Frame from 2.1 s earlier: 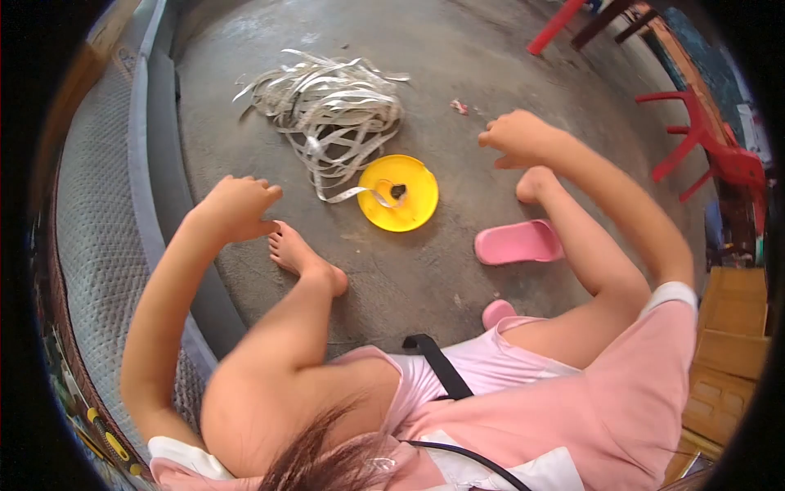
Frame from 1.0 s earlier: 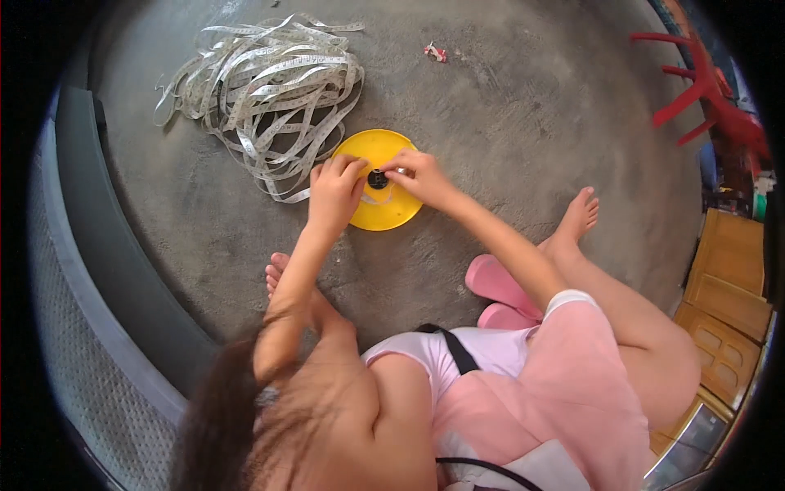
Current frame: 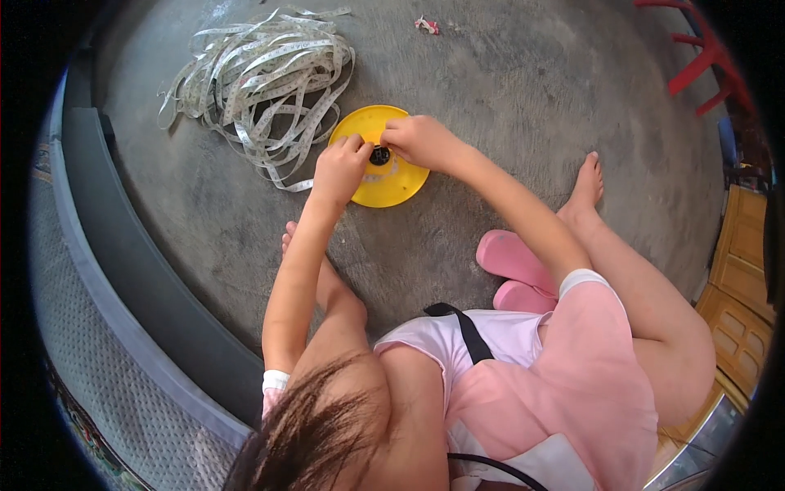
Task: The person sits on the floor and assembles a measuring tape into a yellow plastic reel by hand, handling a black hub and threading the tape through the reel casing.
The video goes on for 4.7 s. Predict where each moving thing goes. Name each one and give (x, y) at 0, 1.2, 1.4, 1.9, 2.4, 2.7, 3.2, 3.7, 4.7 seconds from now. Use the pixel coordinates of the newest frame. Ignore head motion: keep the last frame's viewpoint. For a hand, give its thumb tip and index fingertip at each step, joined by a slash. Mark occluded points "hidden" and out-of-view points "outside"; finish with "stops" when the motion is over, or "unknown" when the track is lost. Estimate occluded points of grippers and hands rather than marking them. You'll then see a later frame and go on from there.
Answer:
yellow reel casing with black hub: (379, 156) (383, 164) (381, 165) (383, 163) (386, 164) (387, 163) (388, 165) (384, 169) (388, 199)
tangled white measuring tape: (267, 80) (268, 89) (269, 86) (274, 88) (271, 94) (270, 95) (273, 96) (273, 97) (271, 87)
left hand: (364, 155)/(367, 149) (373, 176)/(371, 163) (377, 177)/(372, 162) (387, 174)/(374, 159) (360, 177)/(360, 162) (362, 163)/(359, 160) (380, 181)/(372, 163) (388, 179)/(384, 154) (387, 213)/(383, 199)
right hand: (391, 147)/(388, 142) (403, 172)/(396, 160) (398, 175)/(393, 160) (394, 177)/(387, 151) (386, 176)/(397, 155) (385, 176)/(401, 155) (387, 181)/(406, 162) (405, 180)/(401, 170) (380, 133)/(383, 120)

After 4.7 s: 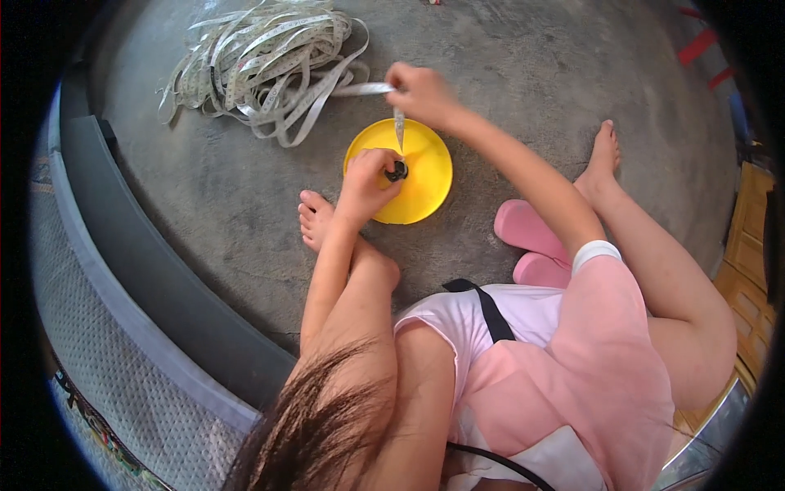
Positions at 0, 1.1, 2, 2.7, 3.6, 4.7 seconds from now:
yellow reel casing with black hub: (397, 171) (385, 159) (408, 176) (402, 170) (406, 164) (405, 154)
tangled white measuring tape: (267, 64) (265, 47) (300, 37) stops
left hand: (397, 184)/(391, 170) (378, 171)/(359, 161) (408, 184)/(408, 160) (408, 182)/(400, 160) (409, 178)/(404, 157) (409, 165)/(398, 145)
right hand: (385, 103)/(387, 90) outside/(337, 8) (439, 164)/(440, 144) (416, 175)/(414, 165) (417, 168)/(418, 158) (413, 163)/(418, 144)

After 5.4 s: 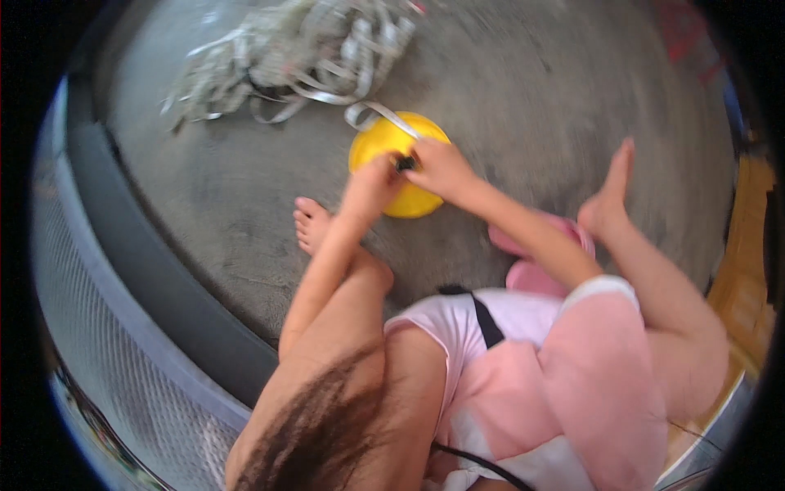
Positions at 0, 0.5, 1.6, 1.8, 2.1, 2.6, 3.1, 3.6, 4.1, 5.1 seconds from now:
yellow reel casing with black hub: (401, 163) hidden (422, 140) (431, 134) (430, 142) (427, 146) (410, 165) (399, 185) stops
small round black cap: hidden hidden (175, 478) (175, 478) (178, 479) (132, 455) (144, 472) (211, 365) (391, 173) (396, 174)
left hand: (399, 180)/(399, 164) (276, 335)/(265, 328) outside (173, 486)/(167, 479) (184, 481)/(175, 476) (137, 454)/(131, 456) (137, 462)/(129, 446) (299, 233)/(294, 226) (400, 178)/(389, 165) (395, 175)/(387, 168)
right hand: (406, 173)/(413, 157) (415, 152)/(418, 135) (423, 135)/(418, 127) (428, 127)/(422, 120) (428, 138)/(410, 125) (423, 143)/(412, 125) (411, 161)/(391, 140) (411, 190)/(405, 168) (407, 178)/(402, 167) (412, 175)/(405, 167)

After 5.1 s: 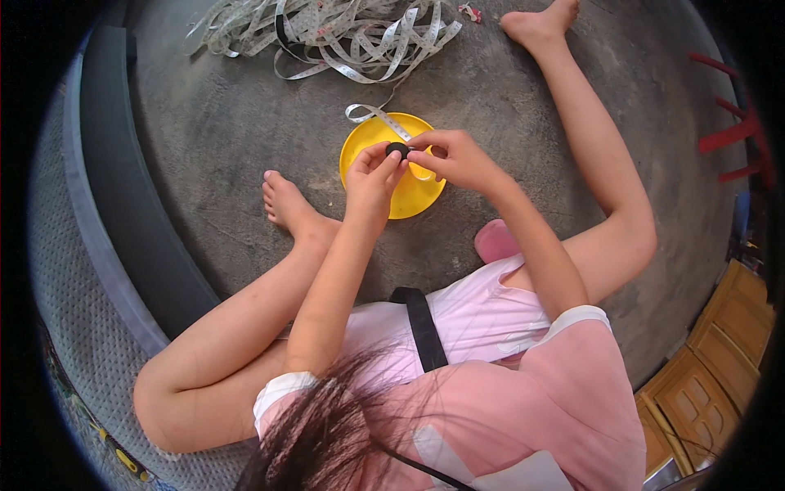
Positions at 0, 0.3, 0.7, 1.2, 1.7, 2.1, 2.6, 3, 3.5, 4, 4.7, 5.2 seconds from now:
small round black cap: (397, 151) (405, 143) (422, 136) (421, 144) (418, 167) (410, 179) (408, 186) (409, 180) (409, 177) (405, 168) stops
left hand: (395, 152)/(389, 143) (391, 142)/(393, 138) (406, 138)/(405, 133) (409, 147)/(407, 140) (404, 171)/(404, 163) (399, 204)/(390, 193) (407, 202)/(399, 190) (408, 199)/(399, 186) (403, 193)/(394, 181) (407, 185)/(397, 170) stops
right hand: (413, 157)/(407, 147) (429, 135)/(424, 121) (433, 142)/(437, 131) (432, 151)/(432, 140) (421, 171)/(421, 160) (416, 183)/(418, 174) (415, 190)/(415, 177) (416, 187)/(417, 177) (415, 181)/(421, 174) (414, 171)/(420, 160) (413, 168)/(417, 161) (415, 171)/(411, 159)

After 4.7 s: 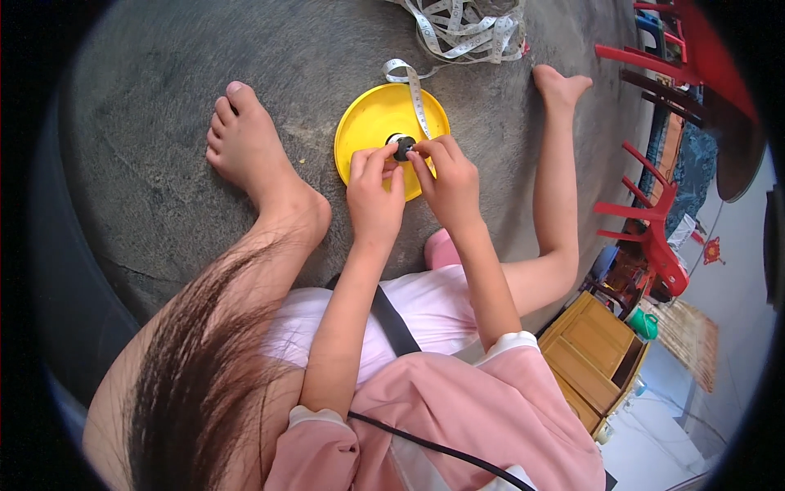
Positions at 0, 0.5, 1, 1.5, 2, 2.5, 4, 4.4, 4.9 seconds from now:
right hand: (413, 156)/(421, 151) (416, 161)/(421, 149) (413, 157)/(422, 151) (405, 154)/(415, 151) (415, 162)/(416, 148) (407, 157)/(413, 147) (410, 156)/(413, 147) (403, 155)/(406, 148) (399, 154)/(406, 144)

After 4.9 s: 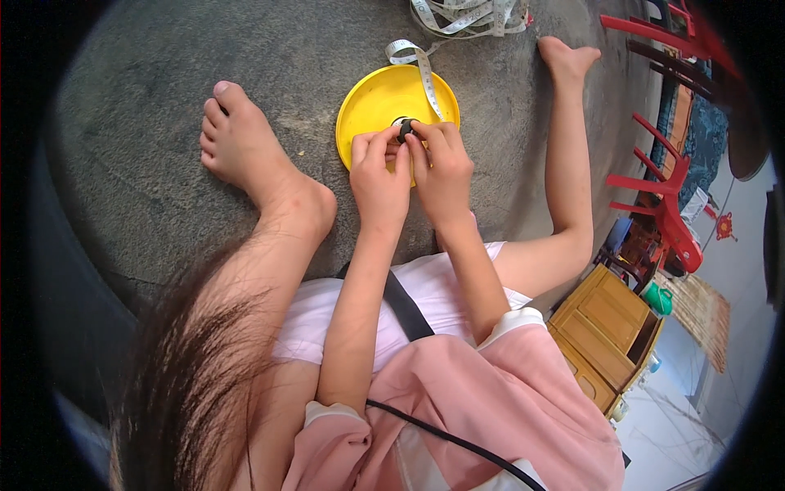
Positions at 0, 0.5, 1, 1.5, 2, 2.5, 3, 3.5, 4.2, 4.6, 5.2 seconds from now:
small round black cap: (407, 129) (409, 132) (408, 133) (408, 136) (403, 133) (400, 131) (393, 126) (395, 129) (399, 133) (399, 134) (502, 125)
left hand: (403, 144)/(397, 130) (406, 149)/(387, 132) (402, 151)/(386, 132) (400, 152)/(387, 132) (397, 151)/(388, 131) (400, 145)/(390, 121) (395, 147)/(386, 115) (392, 149)/(387, 118) (394, 152)/(390, 120) (385, 151)/(390, 121) (388, 148)/(390, 123)
right hand: (411, 138)/(417, 127) (420, 146)/(417, 129) (406, 145)/(420, 118) (402, 147)/(416, 126) (402, 147)/(413, 127) (401, 136)/(408, 130) (397, 139)/(403, 131) (389, 136)/(400, 129) (409, 143)/(411, 135) (408, 149)/(406, 126) (489, 148)/(495, 142)

